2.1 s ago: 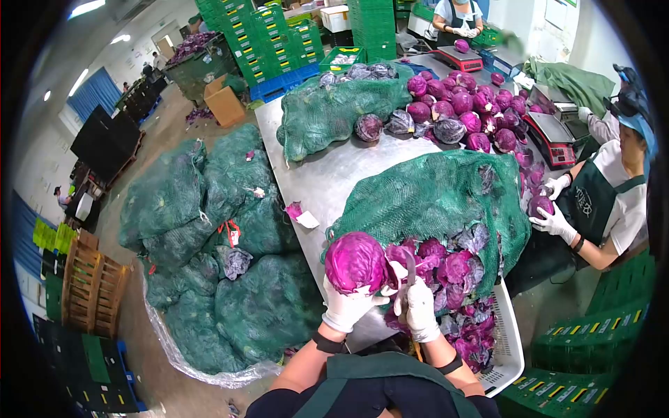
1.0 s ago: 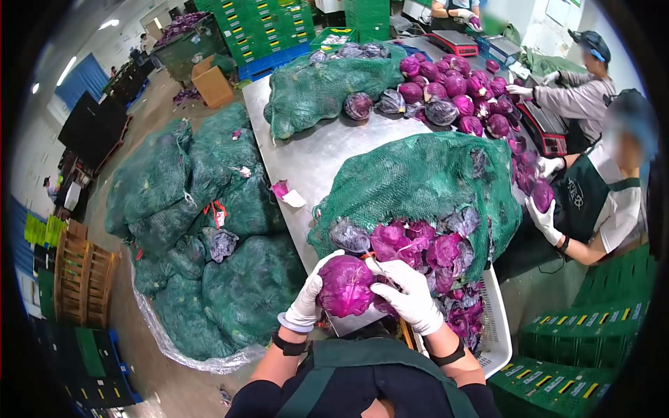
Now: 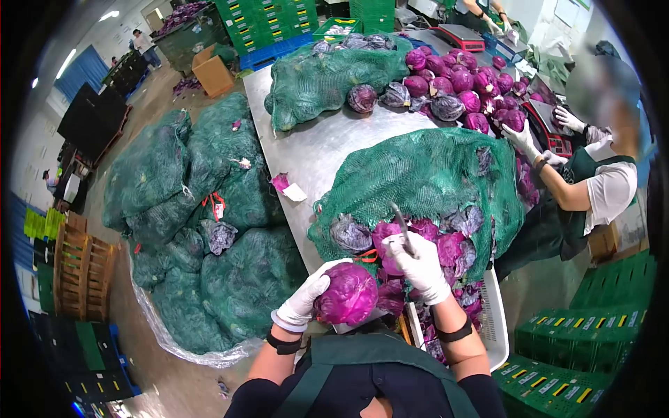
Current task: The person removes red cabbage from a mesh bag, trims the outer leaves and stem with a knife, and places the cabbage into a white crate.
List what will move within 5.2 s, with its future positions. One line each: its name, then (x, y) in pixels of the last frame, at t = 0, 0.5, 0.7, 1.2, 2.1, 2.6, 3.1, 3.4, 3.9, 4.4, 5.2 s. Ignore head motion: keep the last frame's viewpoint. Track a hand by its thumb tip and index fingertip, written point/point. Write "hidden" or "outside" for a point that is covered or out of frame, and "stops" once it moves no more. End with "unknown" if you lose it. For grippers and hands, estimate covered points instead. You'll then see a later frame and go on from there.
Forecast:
large red cabbage: (346, 294) (354, 270) (349, 267) (353, 279) (370, 285) (373, 284) (363, 294) (362, 300) (319, 309) (289, 323) (394, 286)
knife with wooden handle: (406, 235) (388, 242) (356, 278) (353, 281) (389, 263) (389, 257) (401, 263) (374, 279) (352, 269) (344, 292) (466, 284)
left hand: (327, 280)/(348, 262) (325, 260)/(355, 256) (323, 255)/(351, 250) (330, 263)/(359, 264) (379, 312)/(363, 262) (369, 295)/(371, 265) (343, 292)/(360, 263) (344, 291)/(359, 271) (296, 328)/(310, 273) (256, 331)/(292, 284) (404, 311)/(382, 268)
right hand: (390, 248)/(388, 241) (388, 256)/(380, 239) (365, 286)/(372, 244) (363, 287)/(357, 255) (387, 272)/(391, 240) (396, 263)/(392, 245) (391, 286)/(395, 252) (378, 289)/(379, 267) (360, 290)/(362, 262) (327, 296)/(326, 306) (456, 285)/(443, 297)

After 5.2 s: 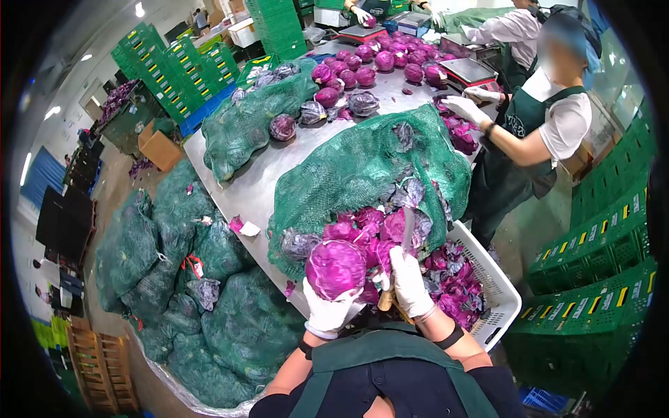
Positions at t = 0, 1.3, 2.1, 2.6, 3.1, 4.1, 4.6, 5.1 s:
large red cabbage: (336, 271) (354, 264) (313, 279) (269, 275) (258, 279) (260, 278) (263, 277) (257, 273)
knife with wooden handle: (405, 246) (395, 251) (394, 259) (302, 276) (287, 294) (295, 280) (285, 282) (286, 279)
left hand: (352, 290)/(322, 259) (380, 276)/(377, 254) (338, 301)/(324, 270) (243, 277)/(274, 260) (253, 296)/(238, 269) (281, 301)/(238, 268) (280, 297)/(240, 265) (275, 287)/(235, 265)
right hand: (394, 250)/(387, 266) (389, 260)/(391, 249) (373, 262)/(375, 273) (302, 297)/(307, 267) (270, 307)/(279, 295) (273, 293)/(281, 271) (272, 302)/(282, 300) (269, 290)/(277, 274)

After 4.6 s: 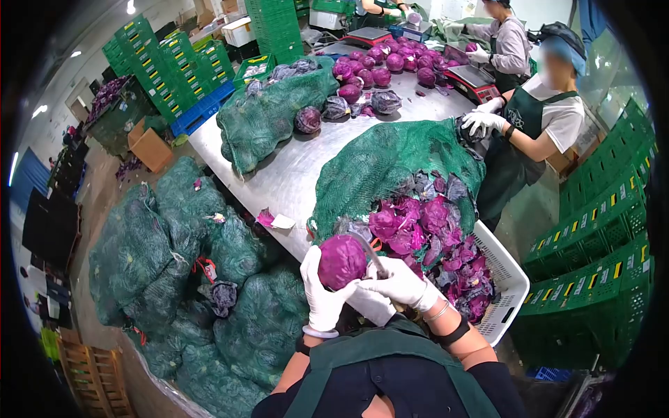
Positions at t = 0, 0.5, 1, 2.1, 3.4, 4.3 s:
large red cabbage: (342, 262) (330, 259) (332, 263) (324, 261) (336, 298) (370, 258)
knife with wooden handle: (376, 261) (371, 260) (366, 259) (370, 283) (417, 263) (432, 220)
left hand: (360, 282)/(314, 251) (351, 273)/(301, 254) (350, 276)/(303, 256) (313, 265)/(297, 255) (304, 278)/(336, 273) (373, 243)/(384, 231)
right hand: (362, 286)/(373, 281) (351, 274)/(359, 256) (348, 277)/(359, 264) (367, 298)/(375, 288) (403, 282)/(406, 260) (427, 221)/(413, 214)

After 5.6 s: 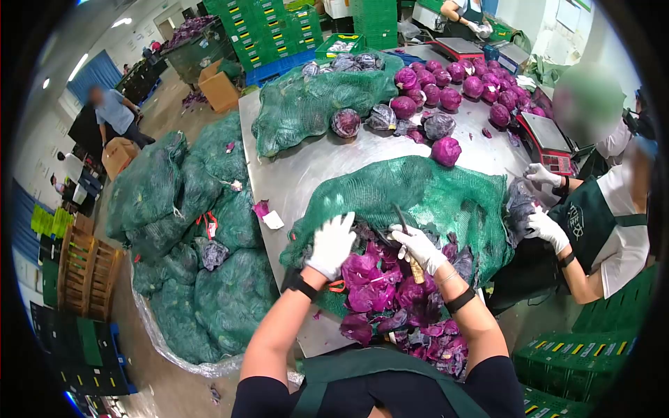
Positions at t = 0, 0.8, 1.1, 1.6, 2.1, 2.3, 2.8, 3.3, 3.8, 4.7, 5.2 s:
small red cabbage: (319, 264) (319, 264) (349, 284) (364, 323) (379, 323) (381, 324) (383, 320) (353, 328) (351, 317) (348, 330) (354, 331)
knife with wooden handle: (407, 238) (409, 288) (409, 308) (427, 344) (396, 345) (396, 335) (398, 328) (398, 324) (401, 296) (390, 337) (383, 327)
green mesh bag of cabbages: (402, 214) (401, 230) (404, 237) stops
pile of loose purple cabbage leaves: (392, 284) (434, 297) (413, 346) (448, 346) stops
left hand: (352, 233)/(346, 214) (311, 268)/(305, 244) (346, 316)/(356, 288) (360, 343)/(356, 298) (376, 346)/(373, 302) (379, 345)/(374, 302) (386, 341)/(378, 302) (348, 353)/(344, 319) (358, 326)/(335, 300) (350, 339)/(338, 314) (354, 337)/(337, 311)
right hand: (394, 235)/(391, 230) (419, 297)/(429, 283) (407, 302)/(417, 290) (439, 331)/(436, 321) (393, 347)/(399, 333) (393, 340)/(395, 341) (399, 337)/(400, 334) (393, 339)/(396, 329) (386, 308)/(390, 292) (392, 331)/(396, 315) (385, 316)/(383, 313)

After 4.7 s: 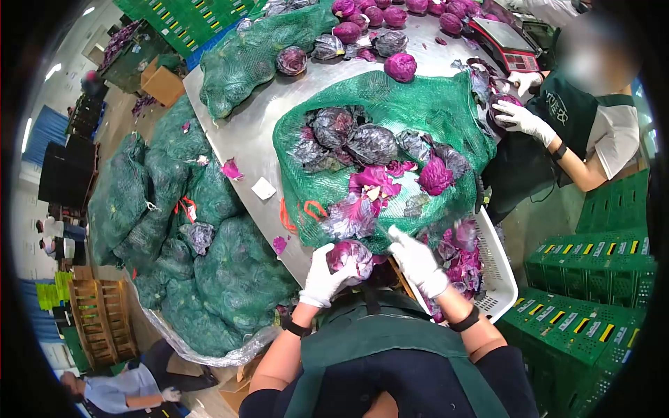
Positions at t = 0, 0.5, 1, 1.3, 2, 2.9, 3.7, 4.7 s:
small red cabbage: (349, 261) (356, 262) (345, 264) (350, 259) (347, 254) (348, 244) (355, 221) (352, 236)
knife with wooden handle: (395, 256) (385, 249) (364, 240) (377, 232) (410, 212) (381, 218) (368, 211) (382, 210)
left hand: (354, 271)/(334, 247) (358, 268)/(333, 245) (354, 268)/(326, 249) (356, 262)/(330, 239) (341, 259)/(324, 232) (314, 247)/(349, 240) (372, 229)/(337, 211) (364, 257)/(341, 218)
right hand: (395, 248)/(395, 231) (383, 236)/(381, 234) (365, 256)/(370, 245) (386, 241)/(388, 239) (399, 220)/(404, 217) (381, 228)/(374, 220) (375, 226)/(380, 204) (382, 216)/(386, 219)

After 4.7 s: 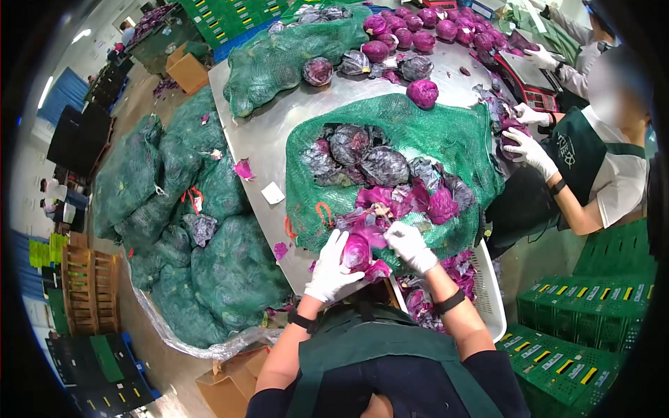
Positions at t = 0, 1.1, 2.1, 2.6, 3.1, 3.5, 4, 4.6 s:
small red cabbage: (352, 253) (333, 261) (348, 248) (346, 245) (352, 249) (355, 254) (358, 264) (352, 264)
knife with wooden handle: (385, 232) (393, 245) (358, 242) (357, 227) (373, 213) (372, 247) (357, 255) (372, 231)
large purple cabbage leaf: hidden (374, 261) (416, 231) stops
left hand: (362, 274)/(345, 234) (339, 278)/(322, 238) (361, 259)/(338, 227) (356, 257)/(335, 227) (354, 264)/(337, 228) (364, 274)/(341, 237) (366, 283)/(349, 240) (357, 284)/(332, 247)
right hand: (384, 238)/(387, 241) (390, 256)/(387, 247) (368, 251)/(370, 231) (362, 244)/(363, 223) (381, 223)/(381, 225) (360, 263)/(372, 229) (359, 265)/(368, 250) (372, 248)/(375, 243)

